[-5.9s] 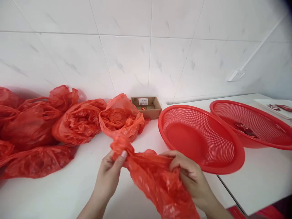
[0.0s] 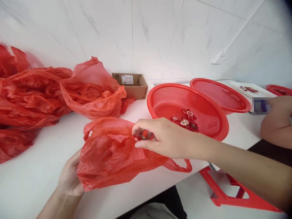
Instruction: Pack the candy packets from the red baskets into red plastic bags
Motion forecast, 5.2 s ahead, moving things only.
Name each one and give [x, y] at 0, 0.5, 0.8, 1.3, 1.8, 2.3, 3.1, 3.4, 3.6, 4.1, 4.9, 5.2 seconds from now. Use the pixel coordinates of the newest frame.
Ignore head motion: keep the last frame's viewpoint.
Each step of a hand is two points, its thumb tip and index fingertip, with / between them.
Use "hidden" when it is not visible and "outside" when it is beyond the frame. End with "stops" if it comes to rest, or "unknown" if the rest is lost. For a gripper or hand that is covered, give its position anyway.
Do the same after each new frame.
red plastic bag: hidden hidden hidden [128, 157] [129, 157] [122, 158] [128, 157] [128, 157] [119, 156] [127, 158] [126, 158] [128, 163]
small red candy packet: [144, 134] [134, 147] [134, 147] [134, 147] [134, 147] [134, 147] [134, 147] [134, 147] [134, 147] hidden hidden hidden
small red candy packet: [175, 120] [175, 121] [174, 110] [143, 148] stops
small orange-red candy packet: hidden hidden hidden hidden [173, 125] [163, 134] [137, 158] stops
maroon candy packet with white picture: [185, 123] [185, 123] [185, 123] [185, 123] [185, 123] [185, 123] [185, 120] [173, 113] [139, 161] [131, 149] stops
dark red and black candy packet: [193, 127] [193, 127] [193, 127] [193, 127] [193, 127] [193, 127] [193, 127] [193, 127] [193, 127] [193, 127] [168, 138] [117, 165]
right hand: [140, 138]/[136, 133] [175, 123]/[171, 118] [172, 115]/[170, 113] [162, 115]/[151, 112] [174, 126]/[174, 126] [144, 142]/[134, 138] [187, 120]/[185, 120] [179, 114]/[177, 110] [152, 146]/[144, 146] [186, 118]/[184, 112] [171, 140]/[152, 125] [168, 105]/[159, 95]

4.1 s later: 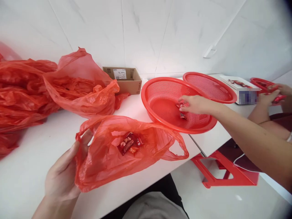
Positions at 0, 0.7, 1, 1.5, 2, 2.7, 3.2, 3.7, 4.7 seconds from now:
red plastic bag: [123, 152] [122, 152] [125, 156] [124, 157] [125, 156] [124, 156] [119, 160] [108, 182] [122, 182]
dark red and black candy packet: [183, 115] [163, 128] [114, 157] [114, 157] [114, 157] [114, 157] hidden hidden hidden
red candy packet with round gold emblem: [181, 106] [179, 108] [178, 109] [177, 109] [167, 114] [118, 150] [118, 150] hidden hidden
left hand: [81, 143]/[91, 126] [83, 140]/[87, 134] [84, 140]/[91, 140] [84, 141]/[87, 154] [86, 140]/[92, 144] unknown
right hand: [180, 111]/[178, 105] [166, 130]/[147, 117] [162, 98]/[153, 88] [179, 116]/[175, 111] [176, 114]/[165, 105] [182, 145]/[175, 136] [213, 136]/[213, 122] unknown

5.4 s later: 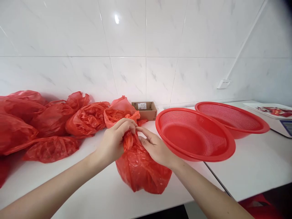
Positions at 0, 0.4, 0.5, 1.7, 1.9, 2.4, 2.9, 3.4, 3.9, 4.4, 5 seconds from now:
red plastic bag: [141, 167] [135, 158] [135, 156] [127, 176] [130, 177] [134, 170] [136, 158] [136, 158] [136, 163] [135, 165] [132, 163]
left hand: [126, 135]/[132, 136] [126, 142]/[134, 140] [125, 141]/[134, 138] [125, 147]/[124, 156] [123, 147]/[124, 154] [126, 148]/[126, 155] [127, 143]/[126, 146] [126, 145]/[125, 146] [123, 150]/[124, 152] [122, 151]/[122, 154] [114, 144]/[112, 148]
right hand: [138, 136]/[131, 131] [142, 136]/[141, 137] [144, 134]/[144, 135] [140, 157]/[138, 149] [150, 156]/[147, 152] [147, 163]/[146, 159] [152, 149]/[150, 148] [152, 149]/[150, 147] [153, 152]/[149, 152] [150, 156]/[154, 157] [153, 160]/[163, 164]

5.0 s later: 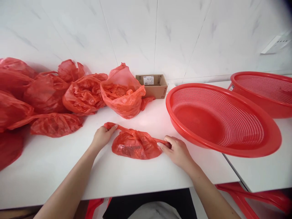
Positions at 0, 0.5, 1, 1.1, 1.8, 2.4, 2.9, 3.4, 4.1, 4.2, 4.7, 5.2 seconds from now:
red plastic bag: [136, 145] [143, 148] [140, 152] [142, 151] [43, 150] [53, 134] [51, 129] [49, 129] outside stops
open red bag stuffed with plastic bags: [123, 92] [123, 92] [123, 92] [123, 92] [123, 92] [123, 92] [123, 92] [123, 92] [123, 97] [125, 95] [119, 101] [118, 97]
left hand: [116, 124]/[115, 128] [144, 135]/[146, 128] [135, 139]/[139, 138] [135, 138]/[140, 137] [48, 127]/[43, 131] [58, 126]/[64, 121] [41, 125]/[49, 116] [53, 116]/[58, 104] [122, 87]/[120, 85] [119, 77]/[116, 77] [103, 65]/[104, 61] [84, 38]/[85, 35]
right hand: [159, 143]/[170, 148] [165, 138]/[169, 143] [163, 140]/[166, 132] [159, 145]/[162, 135] [161, 144]/[161, 140] [161, 143]/[161, 140] [161, 143]/[160, 142] [160, 143]/[160, 144] stops

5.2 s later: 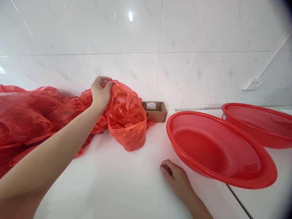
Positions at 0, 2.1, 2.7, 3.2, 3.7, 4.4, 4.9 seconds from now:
open red bag stuffed with plastic bags: [127, 120] hidden [128, 114] stops
red plastic bag: hidden [148, 149] [175, 202] [171, 183] [158, 168] [136, 160] [144, 172]
right hand: [163, 168]/[162, 172] [198, 120]/[196, 122] [192, 172]/[186, 176] [199, 173]/[194, 172] [218, 181]/[210, 168] [167, 177]/[164, 160] unknown

